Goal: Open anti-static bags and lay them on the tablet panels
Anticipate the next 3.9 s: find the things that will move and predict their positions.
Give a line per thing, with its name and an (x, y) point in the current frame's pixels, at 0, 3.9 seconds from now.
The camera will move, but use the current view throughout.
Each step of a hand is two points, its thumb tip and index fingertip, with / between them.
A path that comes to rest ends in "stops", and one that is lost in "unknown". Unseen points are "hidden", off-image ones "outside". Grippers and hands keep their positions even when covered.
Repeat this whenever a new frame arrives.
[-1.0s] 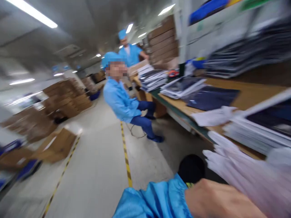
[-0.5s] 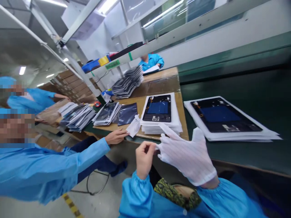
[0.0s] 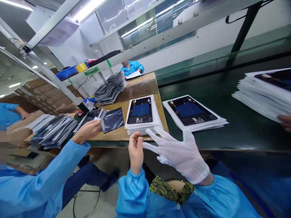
left hand: (142, 139)/(143, 137) (95, 128)/(96, 127)
right hand: (188, 127)/(159, 126) (117, 141)/(115, 137)

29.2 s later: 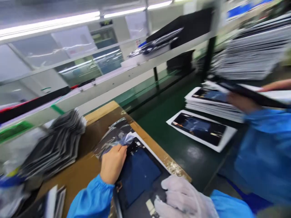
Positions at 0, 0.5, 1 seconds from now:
shiny anti-static bag: (115, 139) (112, 141) (127, 160)
left hand: (123, 150)/(124, 149) (120, 154)/(122, 153) (136, 176)/(139, 173)

